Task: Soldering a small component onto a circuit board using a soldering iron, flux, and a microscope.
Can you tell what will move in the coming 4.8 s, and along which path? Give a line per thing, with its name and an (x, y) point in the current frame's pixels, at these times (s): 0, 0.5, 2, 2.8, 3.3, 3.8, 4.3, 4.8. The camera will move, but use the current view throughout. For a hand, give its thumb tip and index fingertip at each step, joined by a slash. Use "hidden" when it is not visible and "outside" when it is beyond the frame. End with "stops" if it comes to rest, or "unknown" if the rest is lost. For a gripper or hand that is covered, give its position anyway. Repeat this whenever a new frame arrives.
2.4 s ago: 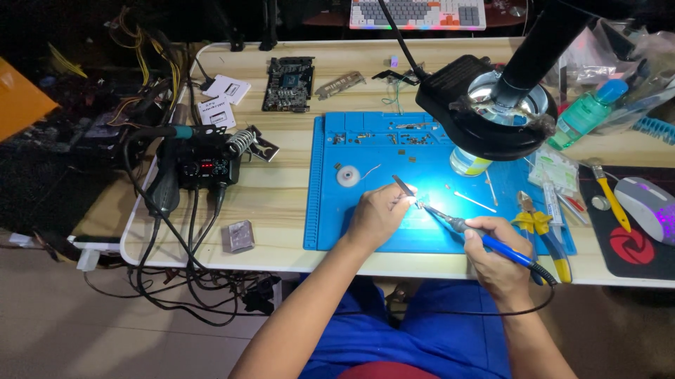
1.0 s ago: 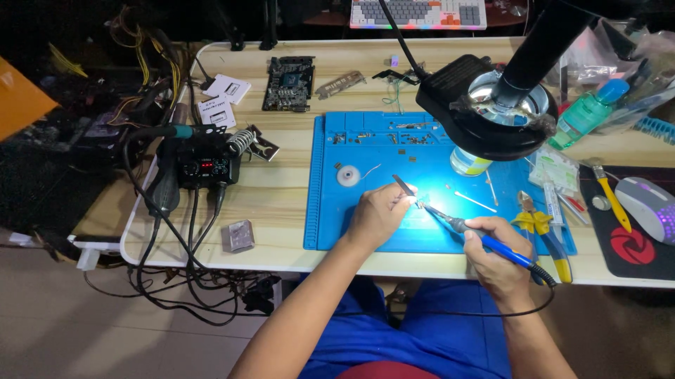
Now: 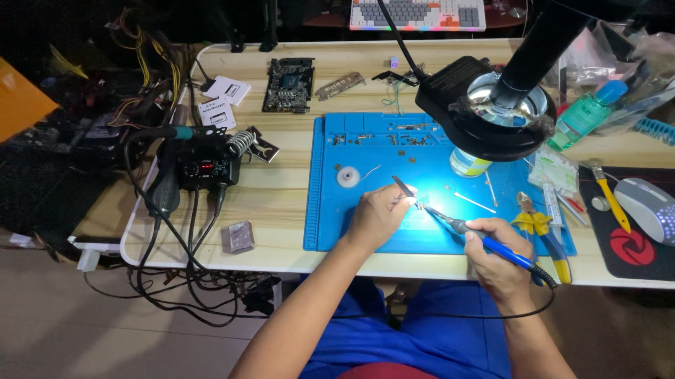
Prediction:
blue-handled soldering iron: (486, 240) (484, 239) (485, 238) (497, 241) (497, 245) stops
left hand: (412, 202)/(407, 205) (411, 202)/(406, 205) (412, 204)/(405, 205) (400, 200)/(408, 192) (403, 195)/(408, 182) (414, 194)/(419, 189) (417, 189)/(417, 191) (419, 178)/(416, 183)
right hand: (470, 232)/(469, 226) (469, 231)/(469, 225) (469, 229)/(470, 223) (482, 225)/(484, 220) (482, 228)/(485, 225) (485, 230)/(487, 228) stops

